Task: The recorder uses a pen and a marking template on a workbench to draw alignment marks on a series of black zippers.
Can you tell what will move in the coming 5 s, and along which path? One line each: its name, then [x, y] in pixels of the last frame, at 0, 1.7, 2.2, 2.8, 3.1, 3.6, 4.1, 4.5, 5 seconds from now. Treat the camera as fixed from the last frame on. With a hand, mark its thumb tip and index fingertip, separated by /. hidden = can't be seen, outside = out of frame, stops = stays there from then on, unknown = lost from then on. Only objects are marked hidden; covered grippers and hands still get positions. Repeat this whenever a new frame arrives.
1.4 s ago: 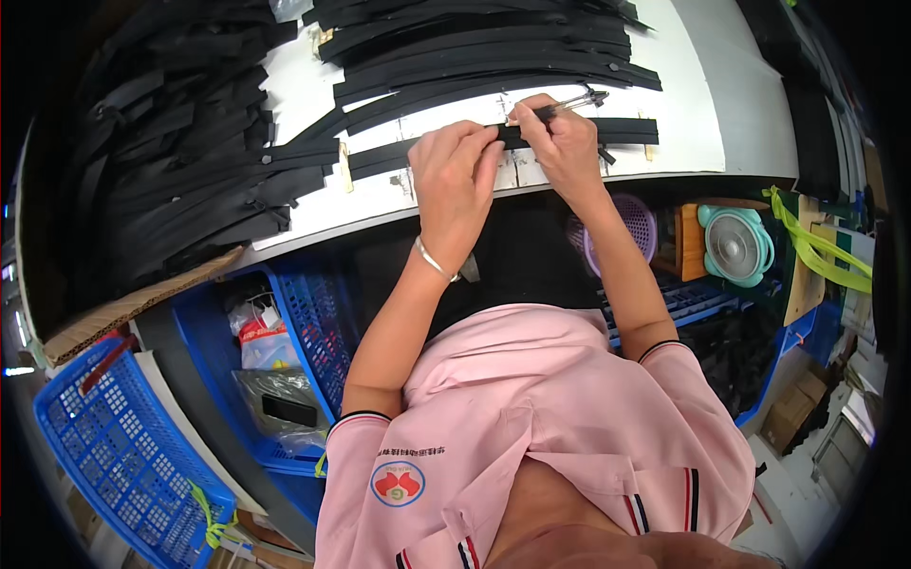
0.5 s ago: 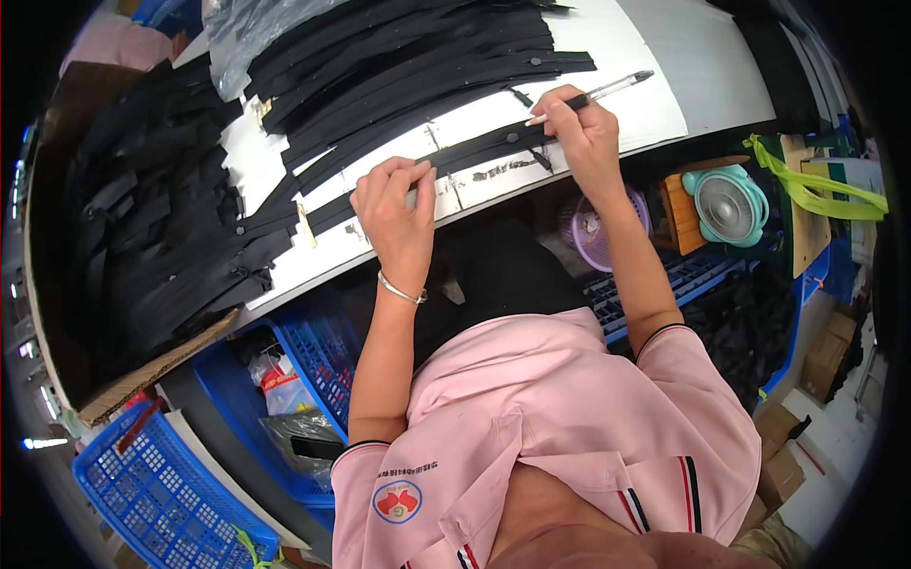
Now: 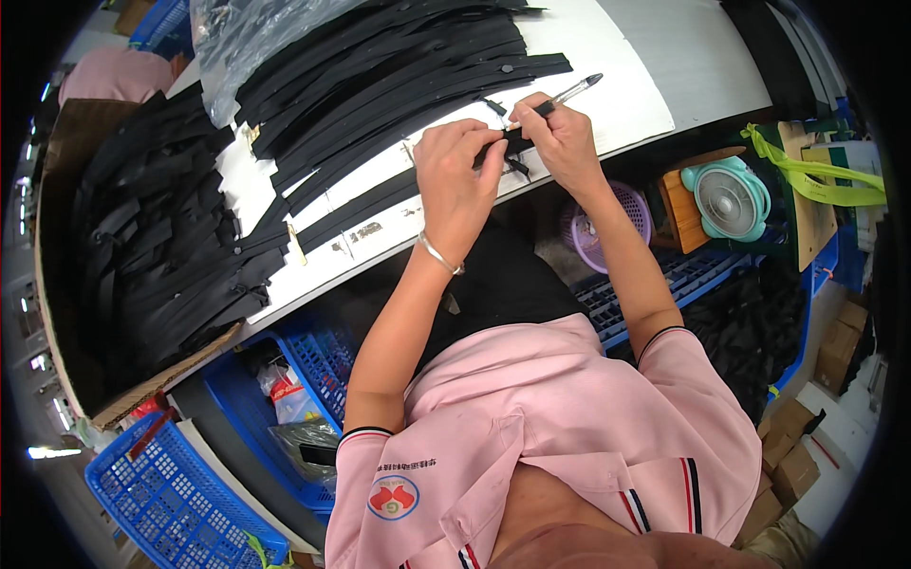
pen with black grip: [555, 101] [587, 114] [583, 108] [519, 213] [581, 180] [580, 176] [390, 173] [385, 179] [385, 182]
black zipper: [427, 176] [380, 95] stops
black zipper: hidden [216, 274] [221, 293] [372, 204] [413, 183] [397, 189] [389, 195] stops
left hand: [498, 149]/[495, 142] [394, 120]/[399, 80] [242, 232]/[239, 226] [456, 170]/[452, 152] [394, 212]/[383, 183] [374, 247]/[341, 219] [377, 244]/[343, 219] stops
right hand: [519, 107]/[514, 119] [544, 113]/[534, 124] [540, 110]/[532, 120] [506, 176]/[499, 150] [557, 155]/[554, 124] [553, 143]/[549, 116] [349, 198]/[349, 194] [353, 202]/[352, 196] [358, 212]/[372, 214]

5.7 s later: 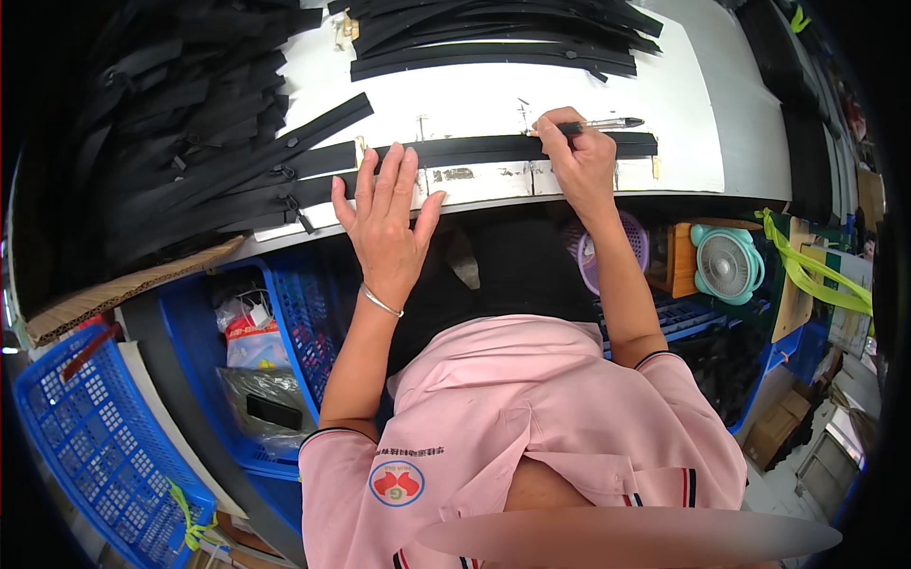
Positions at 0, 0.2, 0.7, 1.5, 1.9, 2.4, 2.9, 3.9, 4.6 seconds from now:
pen with black grip: [584, 127] [576, 124] [579, 127] [651, 124] [652, 141] [646, 148] [653, 145] [679, 166] [670, 167]
black zipper: [512, 148] [512, 147] [512, 148] [520, 146] [528, 148] [517, 150] [519, 150] [513, 82] [514, 77]
black zipper: [256, 162] [256, 162] [256, 162] [256, 162] [256, 162] [256, 162] [256, 162] [256, 162] [276, 151]
left hand: [439, 195]/[413, 155] [439, 196]/[413, 154] [517, 158]/[519, 148] [511, 159]/[512, 152] [529, 158]/[531, 144] [593, 157]/[597, 148] [594, 157]/[595, 148] [573, 117]/[569, 88] [368, 106]/[365, 90]
right hand: [541, 124]/[541, 136] [537, 125]/[540, 135] [537, 127]/[540, 131] [610, 118]/[601, 123] [618, 134]/[613, 142] [619, 132]/[616, 138] [620, 135]/[616, 141] [647, 141]/[635, 142] [635, 135]/[630, 131]

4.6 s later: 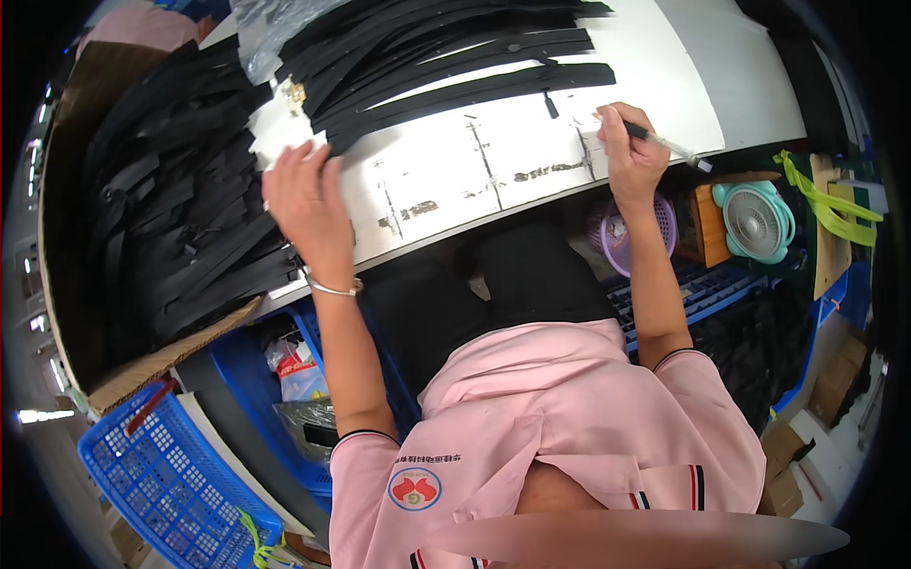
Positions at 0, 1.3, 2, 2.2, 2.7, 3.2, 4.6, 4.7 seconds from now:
pen with black grip: [652, 138] [626, 171] [444, 153] [440, 156] [437, 157] [546, 117] [634, 105] [644, 112]
black zipper: [256, 232] [454, 167] [458, 168] [459, 168] [468, 162] [479, 158] [489, 155] [489, 155]
left hand: [332, 162]/[325, 148] [423, 223]/[384, 191] unknown
right hand: [604, 113]/[600, 110] [583, 128]/[580, 103] [402, 171]/[406, 164] [399, 171]/[405, 163] [411, 185]/[414, 185] [503, 126]/[502, 135] [595, 109]/[582, 120] [607, 107]/[596, 120]

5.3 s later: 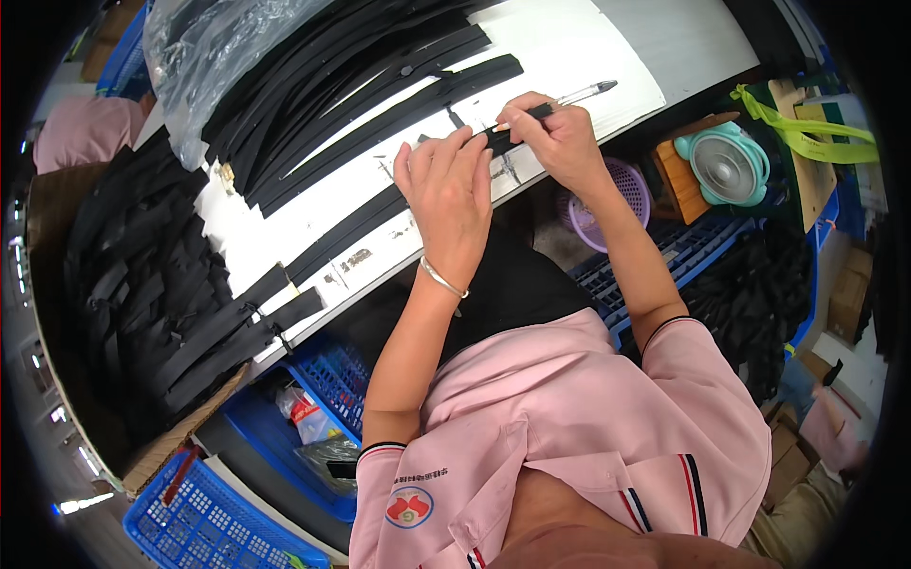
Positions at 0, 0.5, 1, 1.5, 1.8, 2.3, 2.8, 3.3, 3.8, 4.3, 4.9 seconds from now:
pen with black grip: [555, 105] [547, 113] [546, 110] [633, 196] [578, 538] [654, 414] [457, 273] [498, 265] [443, 276] [528, 202] [561, 192]
black zipper: [413, 189] [413, 189] [412, 189] [409, 187] [409, 178] [386, 141] stops
black zipper: [242, 344] [242, 344] [242, 344] [242, 344] [242, 344] [242, 344] [260, 328] [282, 309] [306, 289] [414, 206] [416, 188]
right hand: [508, 113]/[505, 125] [502, 125]/[502, 123] [506, 125]/[505, 135] [587, 206]/[577, 226] [548, 328]/[535, 324] [522, 321]/[532, 298] [411, 252]/[401, 218] [450, 245]/[443, 215] [417, 256]/[388, 247] [463, 184]/[456, 158] [536, 150]/[530, 127]

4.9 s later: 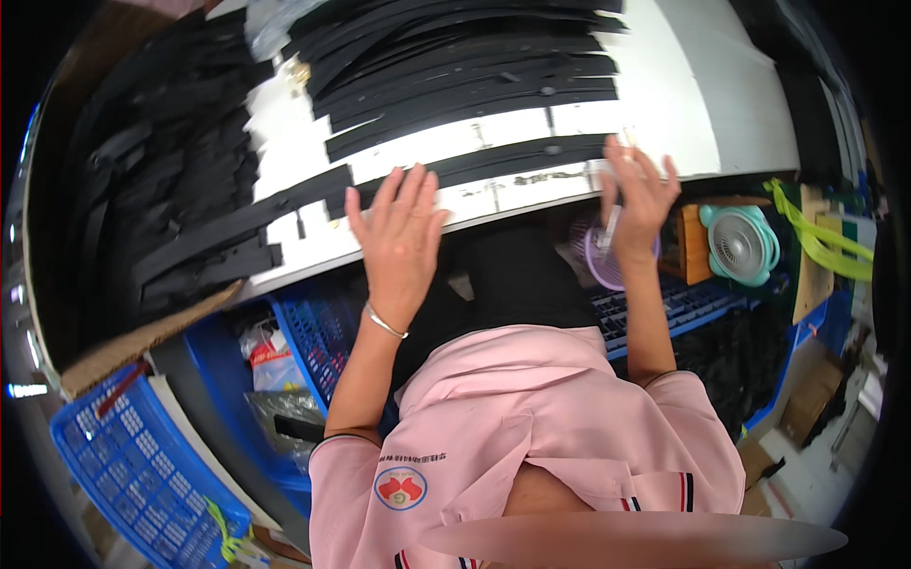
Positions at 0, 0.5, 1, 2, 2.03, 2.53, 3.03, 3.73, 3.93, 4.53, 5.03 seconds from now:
pen with black grip: [615, 213] [633, 210] [637, 176] [448, 151] [448, 152] [489, 148] [546, 130] [541, 136] [535, 139] [641, 119] [626, 122]
black zipper: [487, 162] [470, 170] [461, 169] [442, 173] [444, 171] [470, 168] [479, 165] [475, 164] [480, 164] [494, 161] [501, 160]
left hand: [440, 212]/[431, 178] [413, 231]/[381, 194] [417, 224]/[382, 189] [421, 222]/[383, 189] [421, 222]/[383, 189] [420, 223]/[386, 190] [412, 226]/[382, 190] [477, 174]/[472, 168] [478, 176]/[473, 170] [467, 175]/[465, 165] [565, 156]/[568, 144]
right hand: [603, 170]/[610, 148] [625, 163]/[624, 147] [573, 145]/[565, 124] [406, 174]/[413, 177] [407, 177]/[414, 181] [432, 169]/[435, 175] [500, 136]/[506, 143] [499, 149]/[501, 156] [499, 155]/[501, 161] [600, 117]/[594, 125] [587, 121]/[586, 128]

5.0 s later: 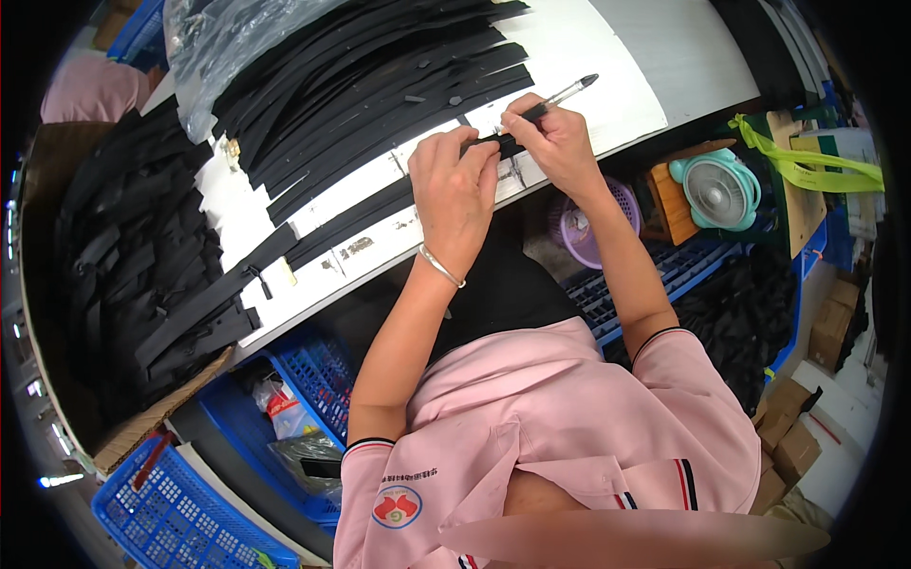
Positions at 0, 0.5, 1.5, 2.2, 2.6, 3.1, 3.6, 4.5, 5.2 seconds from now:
pen with black grip: [548, 104] [542, 109] [455, 125] [503, 237] [570, 194] [551, 179] [371, 178] [367, 187] [465, 137]
black zipper: [420, 185] [420, 185] [404, 135] [396, 113] hidden hidden hidden hidden hidden
black zipper: [214, 294] [214, 294] [202, 303] [382, 227] [401, 192] [367, 214] [368, 210] [375, 208] [393, 200]
left hand: [493, 158]/[492, 145] [493, 157]/[491, 147] [245, 249]/[236, 239] [446, 177]/[444, 150] [392, 234]/[381, 207] [364, 258]/[326, 237] stops
right hand: [507, 115]/[509, 122] [511, 130]/[515, 136] [441, 128]/[466, 92] [475, 212]/[471, 176] [544, 161]/[540, 135] [496, 150]/[481, 129] [335, 210]/[352, 211] [346, 223]/[354, 223] [424, 153]/[427, 159]

